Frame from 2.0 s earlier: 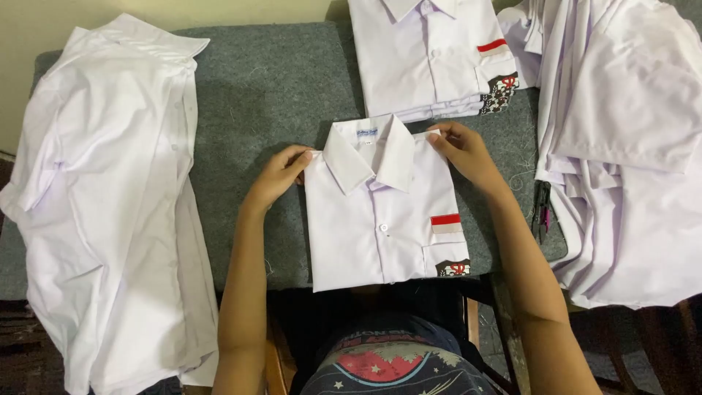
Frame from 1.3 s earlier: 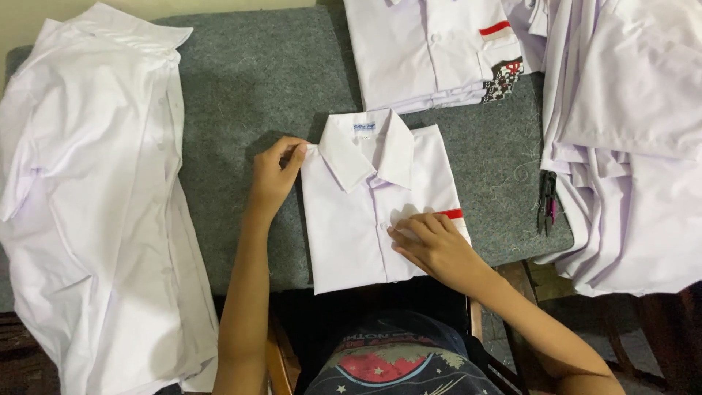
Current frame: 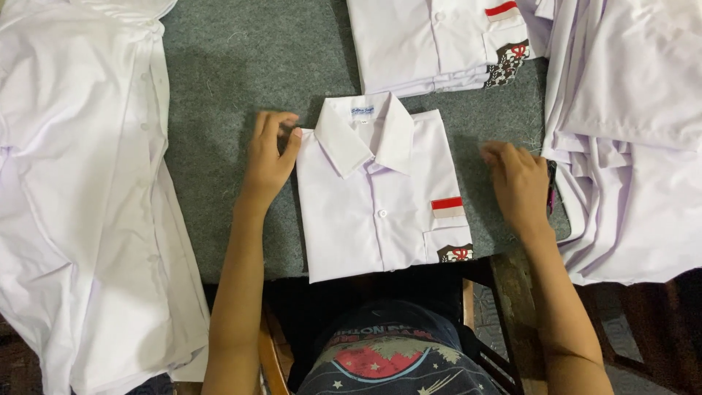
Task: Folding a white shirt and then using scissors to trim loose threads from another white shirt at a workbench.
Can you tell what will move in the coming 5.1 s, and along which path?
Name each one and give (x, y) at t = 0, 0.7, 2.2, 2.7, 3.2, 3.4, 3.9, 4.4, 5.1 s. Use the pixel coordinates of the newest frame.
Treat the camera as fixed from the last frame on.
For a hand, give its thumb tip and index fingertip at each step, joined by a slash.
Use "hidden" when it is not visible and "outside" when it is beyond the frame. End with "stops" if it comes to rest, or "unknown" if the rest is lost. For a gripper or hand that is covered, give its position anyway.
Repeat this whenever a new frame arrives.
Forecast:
left hand: (296, 127)/(295, 118) (376, 212)/(369, 200) (366, 221)/(367, 215) (352, 218)/(362, 213) (351, 219)/(361, 214) (346, 223)/(353, 211) (340, 250)/(349, 215) (324, 219)/(321, 186) (317, 207)/(320, 178)
right hand: (484, 154)/(489, 157) (383, 217)/(386, 208) (382, 215)/(385, 209) (380, 219)/(372, 218) (377, 206)/(387, 204) (395, 193)/(402, 198) (382, 256)/(384, 244) (365, 273)/(353, 240) (361, 291)/(350, 258)

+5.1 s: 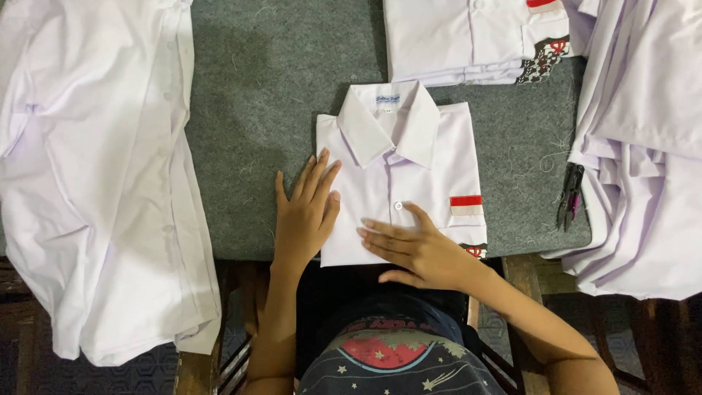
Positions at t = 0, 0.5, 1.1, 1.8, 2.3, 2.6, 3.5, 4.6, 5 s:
left hand: (335, 193)/(341, 163) (337, 193)/(341, 163) (324, 174)/(317, 142) (323, 120)/(321, 111) (328, 118)/(323, 108) (324, 115)/(316, 115) (329, 127)/(313, 110) (354, 164)/(341, 131) (399, 201)/(384, 157)
right hand: (374, 281)/(365, 247) (367, 265)/(362, 234) (372, 272)/(372, 261) (460, 114)/(466, 104) (465, 110)/(468, 99) (469, 112)/(475, 100) (463, 116)/(471, 96) (438, 162)/(441, 130) (404, 203)/(408, 164)

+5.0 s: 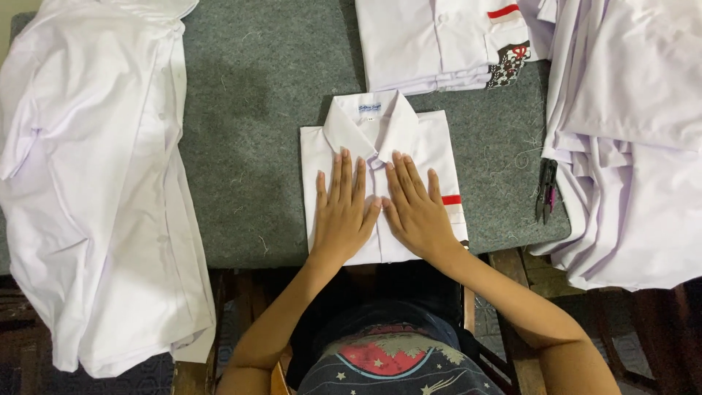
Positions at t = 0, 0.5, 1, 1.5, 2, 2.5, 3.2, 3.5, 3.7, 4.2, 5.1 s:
folded white collared shirt: (381, 184) (381, 184) (381, 184) (383, 190) (382, 191) (377, 180) outside stops
left hand: (379, 200)/(362, 159) (309, 213)/(280, 184) (314, 199)/(300, 192) (314, 170)/(302, 189) (311, 144)/(310, 165) (301, 151)/(302, 152) outside outside outside outside outside
right hand: (384, 202)/(386, 164) (386, 199)/(388, 165) (425, 176)/(424, 162) (446, 162)/(453, 162) (448, 151)/(441, 157) (455, 144)/(450, 140) outside outside outside outside outside

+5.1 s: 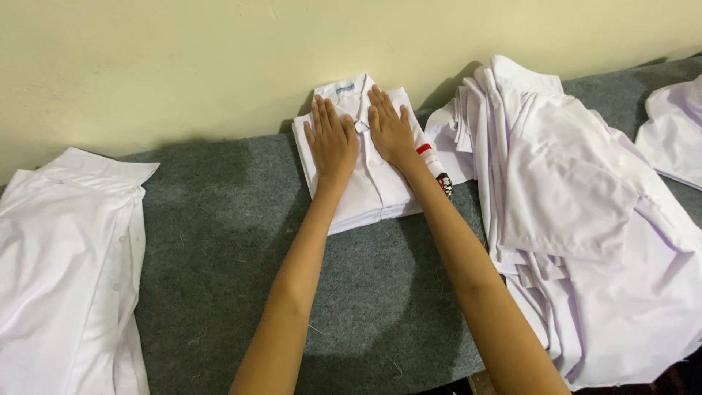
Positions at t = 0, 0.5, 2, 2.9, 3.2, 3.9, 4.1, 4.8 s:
unfolded white shirt: (64, 291) (64, 291) (64, 291) (68, 347) (62, 350) (109, 355) (178, 335) (358, 334)
left hand: (347, 118)/(328, 101) (356, 152)/(329, 128) (269, 325)/(268, 297) (123, 392)/outside outside outside/(151, 377) (61, 379)/(23, 367) (377, 387)/(398, 376)
right hand: (370, 107)/(368, 92) (386, 135)/(399, 118) (302, 303)/(293, 273) (110, 310)/(151, 278) (108, 310)/(122, 298) (137, 274)/(158, 254) (212, 277)/(222, 241) (291, 367)/(301, 368)

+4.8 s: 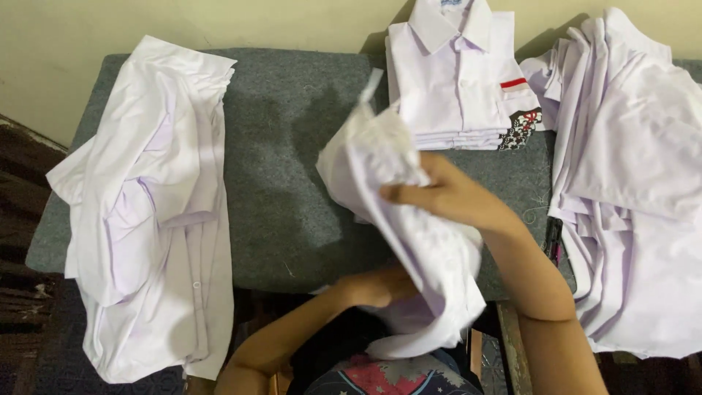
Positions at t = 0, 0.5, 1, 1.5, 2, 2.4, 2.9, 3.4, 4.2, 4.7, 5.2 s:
unfolded white shirt: (415, 230) (408, 245) (406, 245) (367, 188) (381, 209) (381, 208) (388, 208) (381, 206) (377, 204) (379, 207) (372, 205)
black and pink thread snips: (555, 241) (555, 241) (555, 241) (555, 241) (555, 241) (555, 241) (555, 241) (555, 241) (555, 241) (557, 244) (548, 197)
left hand: (414, 289)/(435, 285) (381, 297)/(386, 302) (332, 227)/(319, 203) (235, 127)/(235, 108) (258, 131)/(246, 126) (321, 183)/(329, 171) (348, 215)/(337, 160) (328, 155)/(341, 135) (434, 222)/(425, 221) (497, 253)/(493, 228) (455, 238)/(451, 233)
right hand: (386, 195)/(391, 202) (367, 254)/(340, 217) (364, 230)/(346, 226) (510, 142)/(496, 130) (519, 154)/(526, 174) (507, 163)/(505, 153) (466, 236)/(472, 199) (456, 248)/(446, 240) (545, 242)/(557, 238) (547, 244)/(557, 240) (515, 195)/(537, 205)

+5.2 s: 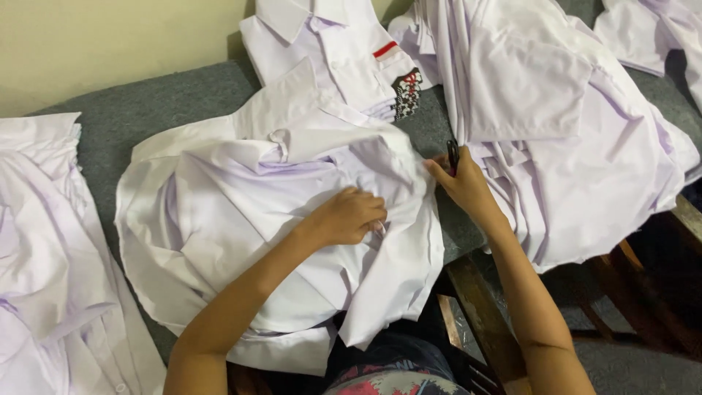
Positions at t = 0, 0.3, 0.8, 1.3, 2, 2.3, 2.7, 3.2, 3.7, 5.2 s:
black and pink thread snips: (453, 156) (393, 142) (381, 143) (335, 167) (373, 144) (357, 154) (336, 174) (389, 126) (385, 134) (326, 199)
left hand: (382, 226)/(378, 222) (366, 234)/(356, 235) (321, 186)/(331, 173) (322, 192)/(328, 152) (320, 193)/(323, 146) (320, 196)/(322, 148) (321, 195)/(322, 146) (319, 196)/(320, 148) (320, 192)/(319, 145) (311, 210)/(308, 208)
right hand: (423, 164)/(447, 165) (370, 170)/(394, 150) (367, 166)/(389, 156) (344, 180)/(343, 166) (379, 153)/(392, 151) (359, 164)/(365, 157) (347, 180)/(344, 173) (393, 120)/(407, 141) (431, 99)/(408, 119) (333, 216)/(335, 199)

